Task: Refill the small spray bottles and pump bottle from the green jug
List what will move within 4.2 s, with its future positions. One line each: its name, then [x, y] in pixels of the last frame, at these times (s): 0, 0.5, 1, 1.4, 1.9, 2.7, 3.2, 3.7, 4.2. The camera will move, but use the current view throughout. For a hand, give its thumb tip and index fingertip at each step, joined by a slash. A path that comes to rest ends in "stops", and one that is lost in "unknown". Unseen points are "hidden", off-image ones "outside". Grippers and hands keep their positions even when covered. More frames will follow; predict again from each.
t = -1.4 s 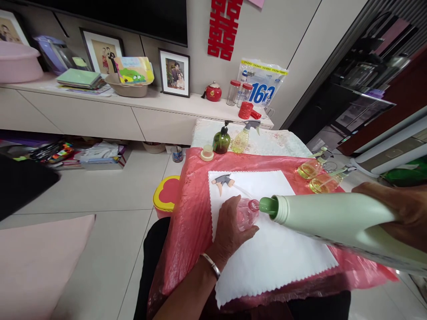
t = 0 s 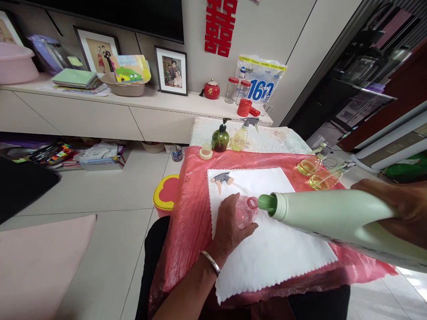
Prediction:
pale green detergent jug: hidden hidden [329, 180] [297, 175] [303, 177] stops
grey and peach spray head: [222, 178] [222, 178] [222, 178] [222, 178] [222, 178] [231, 172] [351, 159] [276, 185] [263, 197]

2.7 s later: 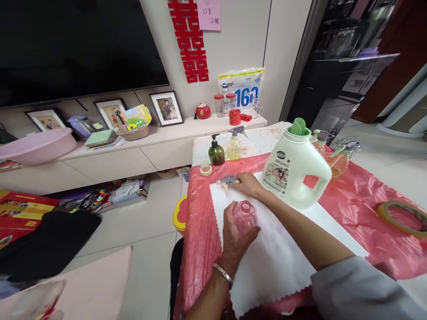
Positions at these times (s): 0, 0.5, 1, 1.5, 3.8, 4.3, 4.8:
grey and peach spray head: [228, 181] [296, 152] [256, 188] [250, 201] [250, 197] [247, 195] [251, 197]
right hand: [228, 182]/[233, 182] [285, 159]/[285, 161] [253, 195]/[251, 188] [251, 207]/[246, 203] [246, 210]/[245, 200] [247, 208]/[241, 198] [246, 210]/[242, 198]

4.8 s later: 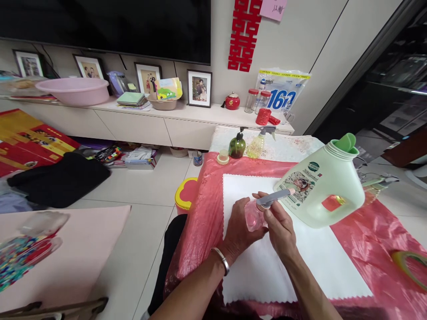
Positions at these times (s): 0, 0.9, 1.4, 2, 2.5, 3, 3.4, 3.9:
clear pink bottle: [254, 215] [253, 215] [253, 215] [253, 215] [254, 215] [253, 214] [257, 213] [303, 215]
grey and peach spray head: [274, 197] [272, 199] [269, 202] [266, 200] [265, 200] [265, 200] [280, 193] [384, 188]
right hand: [264, 209]/[259, 196] [263, 209]/[260, 201] [267, 205]/[261, 199] [259, 210]/[259, 194] [259, 208]/[255, 199] [254, 213]/[252, 199] [256, 214]/[266, 192] [314, 220]/[321, 192]

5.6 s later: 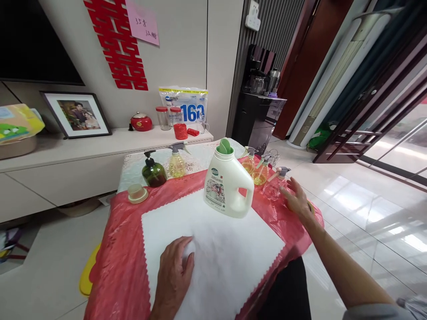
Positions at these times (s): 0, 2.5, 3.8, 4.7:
clear yellow bottle: [177, 165] [173, 240] [182, 242] [184, 241]
grey and pale green spray head: [178, 147] [171, 215] [179, 228] [189, 222]
left hand: [188, 252]/[191, 239] [175, 223]/[176, 216] [192, 240]/[181, 224] [193, 247]/[175, 227]

